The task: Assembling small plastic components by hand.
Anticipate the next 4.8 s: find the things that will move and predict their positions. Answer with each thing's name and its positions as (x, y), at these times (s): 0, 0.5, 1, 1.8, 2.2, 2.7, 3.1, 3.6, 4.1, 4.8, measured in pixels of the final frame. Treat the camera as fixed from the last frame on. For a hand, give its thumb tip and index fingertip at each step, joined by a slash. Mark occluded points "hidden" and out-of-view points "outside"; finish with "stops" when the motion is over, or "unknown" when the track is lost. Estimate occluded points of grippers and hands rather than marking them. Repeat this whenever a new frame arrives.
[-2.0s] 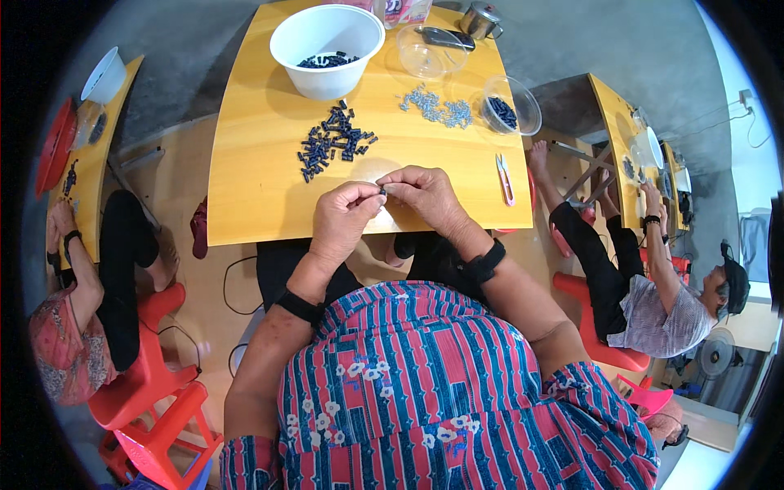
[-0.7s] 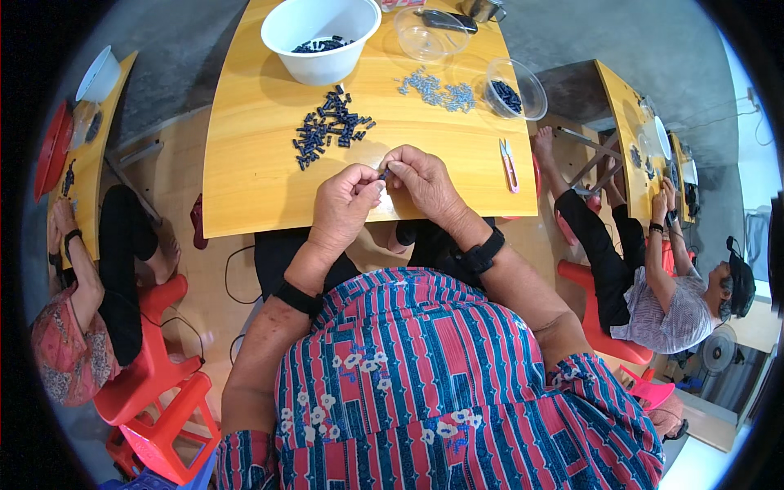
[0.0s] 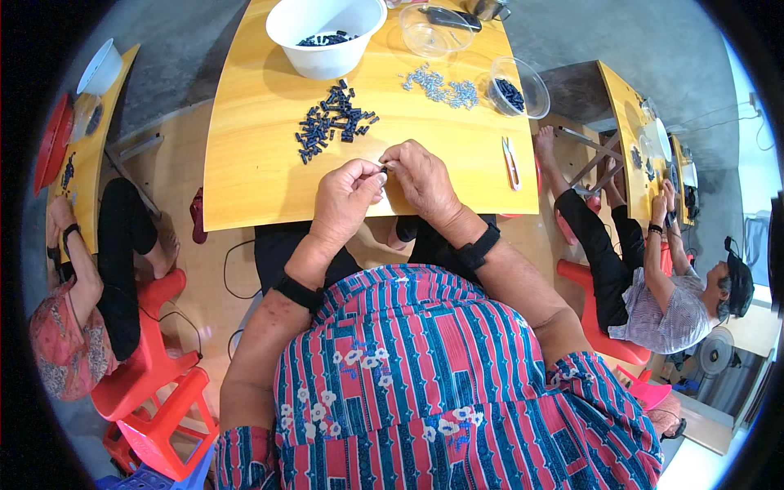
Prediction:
left hand: (381, 177)/(382, 178) (379, 177)/(381, 179) (376, 173)/(381, 176) (392, 191)/(389, 162) (393, 191)/(388, 164) (383, 189)/(375, 150) (388, 190)/(386, 159) (388, 194)/(390, 168) (389, 193)/(390, 166) (375, 173)/(373, 151)
right hand: (389, 167)/(389, 161) (388, 174)/(385, 167) (381, 185)/(382, 160) (385, 188)/(380, 164) (386, 187)/(384, 166) (495, 102)/(502, 86) (459, 100)/(456, 84) (372, 110)/(364, 109) (372, 118)/(370, 117) (394, 161)/(391, 156)

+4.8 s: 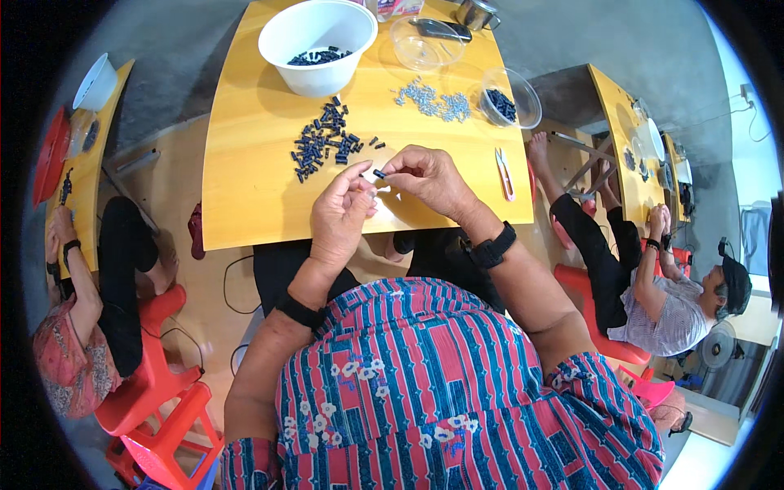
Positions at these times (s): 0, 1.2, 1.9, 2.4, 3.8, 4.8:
small black plastic tube: (379, 174) (376, 193) stops
left hand: (372, 191)/(369, 168) (379, 199)/(377, 199) stops
right hand: (390, 178)/(387, 174) (403, 162)/(401, 153) (411, 116)/(405, 107) (415, 118)/(407, 107) (411, 118)/(409, 116) (400, 167)/(388, 162)

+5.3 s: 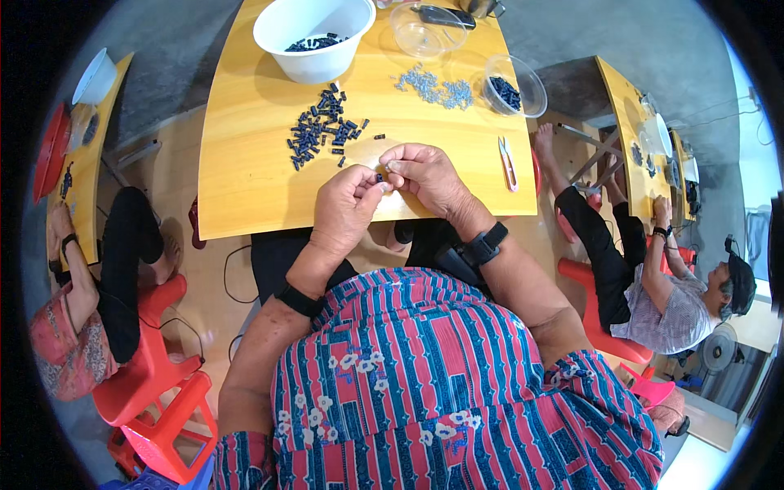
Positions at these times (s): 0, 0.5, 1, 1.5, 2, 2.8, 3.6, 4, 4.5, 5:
small black plastic plug: (380, 136) (380, 136) (380, 136) (380, 136) (380, 136) (379, 145) (385, 171) stops
right hand: (389, 163)/(380, 162) (385, 172)/(375, 173) (384, 171)/(376, 169) (384, 175)/(380, 172) (384, 178)/(383, 174) (386, 145)/(386, 138) (392, 166)/(386, 166) (389, 168)/(385, 164) (389, 168)/(385, 163) (390, 174)/(385, 165)

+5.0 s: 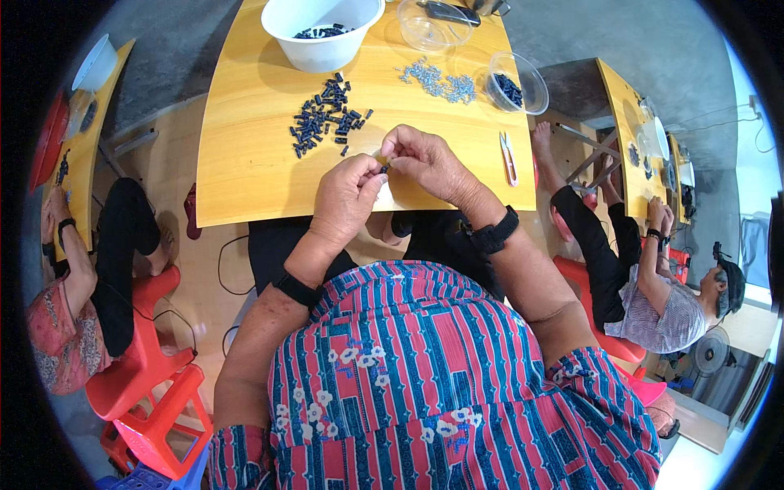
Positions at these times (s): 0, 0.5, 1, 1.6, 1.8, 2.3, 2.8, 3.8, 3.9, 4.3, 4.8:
left hand: (380, 175)/(375, 175) (381, 180)/(376, 174) (378, 176)/(376, 177) (378, 172)/(378, 173) (377, 173)/(379, 176) (377, 173)/(379, 176) (380, 174)/(379, 175) (376, 169)/(379, 173) (377, 169)/(379, 174) (390, 181)/(385, 157) (394, 187)/(386, 162)
right hand: (392, 165)/(387, 156) (396, 165)/(381, 159) (385, 171)/(375, 162) (382, 179)/(379, 158) (382, 181)/(379, 159) (383, 179)/(382, 158) (388, 164)/(384, 162) (379, 181)/(381, 155) stops

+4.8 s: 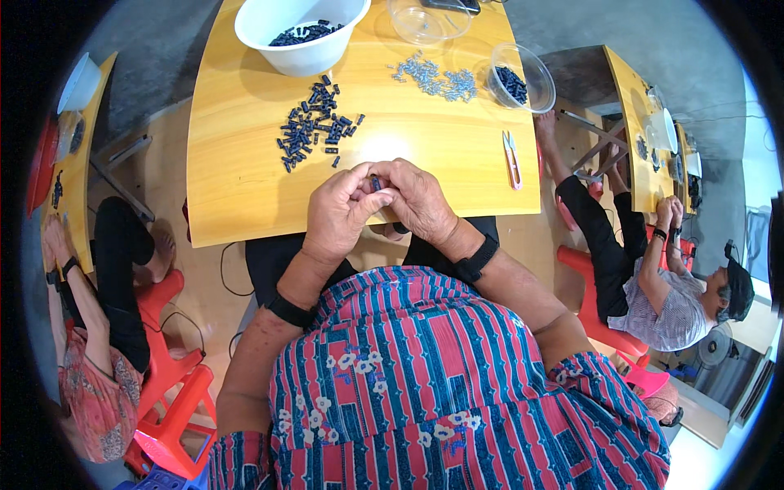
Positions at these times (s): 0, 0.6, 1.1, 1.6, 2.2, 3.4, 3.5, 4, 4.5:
left hand: (390, 197)/(381, 169) (373, 198)/(374, 169) (379, 204)/(383, 193) (381, 209)/(385, 198) (382, 209)/(385, 195) (369, 183)/(372, 183) (371, 186)/(372, 186) stops
right hand: (378, 193)/(372, 174) (441, 131)/(446, 112) (447, 101)/(444, 87) (360, 118)/(359, 118) (369, 124)/(366, 116) (384, 179)/(378, 174) (385, 180)/(380, 174) (452, 116)/(452, 102) (450, 115)/(454, 108)

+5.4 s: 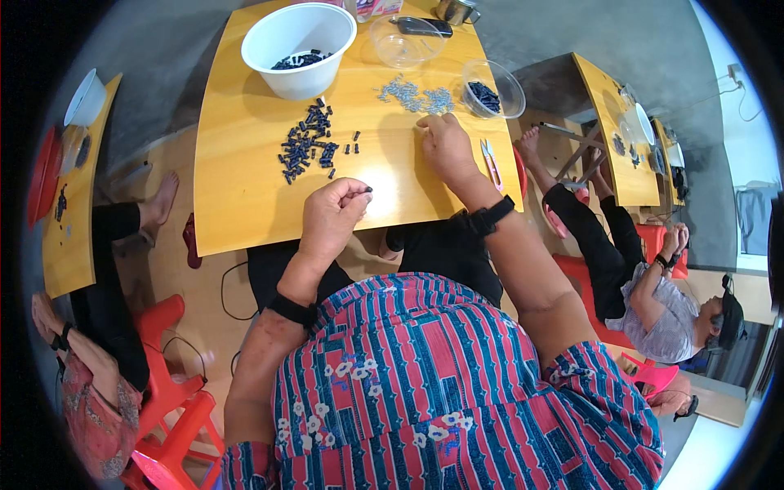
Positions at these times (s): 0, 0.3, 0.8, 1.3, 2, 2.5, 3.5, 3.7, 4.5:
tiny gray insert: (397, 155) (385, 168) (371, 186) (371, 186) hidden hidden hidden hidden hidden
right hand: (428, 134)/(424, 124) (391, 166)/(384, 164) (374, 181)/(367, 184) (374, 182)/(366, 184) (372, 184)/(365, 184) (371, 183)/(363, 178) (369, 195)/(366, 180) stops

